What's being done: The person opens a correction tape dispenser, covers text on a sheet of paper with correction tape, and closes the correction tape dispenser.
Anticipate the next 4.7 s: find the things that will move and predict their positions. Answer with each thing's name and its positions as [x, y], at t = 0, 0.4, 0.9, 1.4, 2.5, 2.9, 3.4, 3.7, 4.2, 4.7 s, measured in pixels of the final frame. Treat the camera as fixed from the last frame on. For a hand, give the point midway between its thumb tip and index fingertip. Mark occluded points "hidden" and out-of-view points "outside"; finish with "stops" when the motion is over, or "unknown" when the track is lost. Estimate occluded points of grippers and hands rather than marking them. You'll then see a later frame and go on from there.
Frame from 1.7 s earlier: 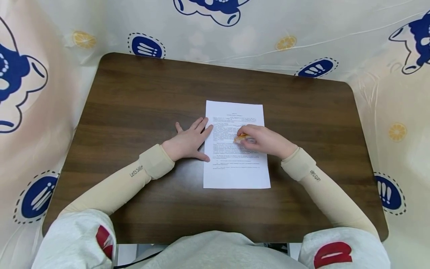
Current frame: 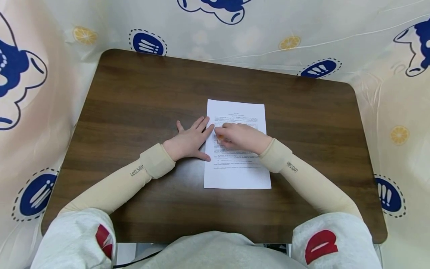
orange correction tape dispenser: [221, 137] [221, 138] [222, 139] [226, 139] [233, 138] [233, 138] [240, 136] [244, 137] [248, 139] [250, 143]
right hand: [215, 140] [214, 140] [216, 141] [221, 142] [226, 143] [226, 143] [233, 140] [236, 141] [239, 143] [242, 147]

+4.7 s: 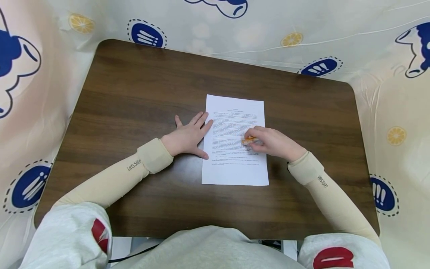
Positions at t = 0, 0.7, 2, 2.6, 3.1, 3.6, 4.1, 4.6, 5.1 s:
orange correction tape dispenser: [249, 140] [248, 142] [254, 142] [260, 142] [264, 142] [265, 142] [265, 142] [250, 139] [229, 140]
right hand: [241, 144] [240, 146] [246, 146] [252, 146] [256, 146] [258, 145] [258, 145] [242, 143] [222, 144]

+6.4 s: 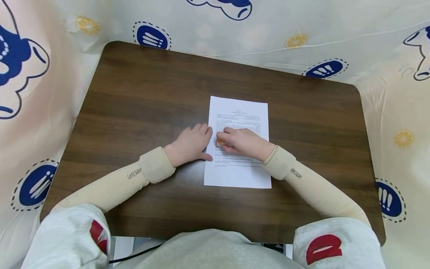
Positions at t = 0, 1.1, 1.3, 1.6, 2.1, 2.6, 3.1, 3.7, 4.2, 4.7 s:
orange correction tape dispenser: [221, 142] [224, 142] [226, 142] [229, 143] [235, 143] [241, 143] [247, 144] [254, 145] [258, 145] [265, 146]
right hand: [216, 145] [219, 145] [221, 145] [224, 146] [228, 147] [235, 148] [240, 148] [247, 148] [252, 149] [258, 149]

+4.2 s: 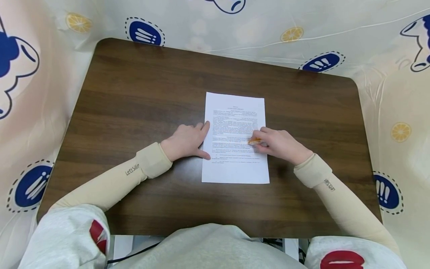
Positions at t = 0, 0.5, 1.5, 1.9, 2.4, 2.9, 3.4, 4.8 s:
orange correction tape dispenser: [255, 141] [261, 142] [259, 142] [237, 140] [225, 139] [219, 139] stops
right hand: [248, 145] [254, 145] [251, 145] [229, 144] [217, 143] [212, 142] [209, 143] [214, 143]

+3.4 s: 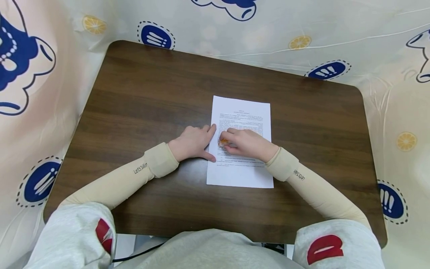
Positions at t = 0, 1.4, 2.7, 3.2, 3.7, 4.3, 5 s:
orange correction tape dispenser: [224, 142] [226, 143] [234, 143] [238, 141] [249, 141] [262, 139] [247, 144]
right hand: [216, 145] [221, 145] [229, 147] [230, 146] [241, 145] [254, 143] [239, 148]

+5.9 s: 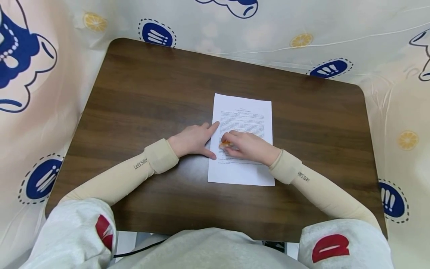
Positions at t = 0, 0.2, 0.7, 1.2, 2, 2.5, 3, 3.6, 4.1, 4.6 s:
orange correction tape dispenser: [226, 144] [226, 145] [225, 145] [227, 145] [233, 146] [237, 146] [241, 146] [245, 147] [248, 147] [251, 147]
right hand: [219, 147] [218, 147] [220, 147] [222, 148] [228, 149] [231, 149] [235, 151] [239, 151] [242, 151] [245, 151]

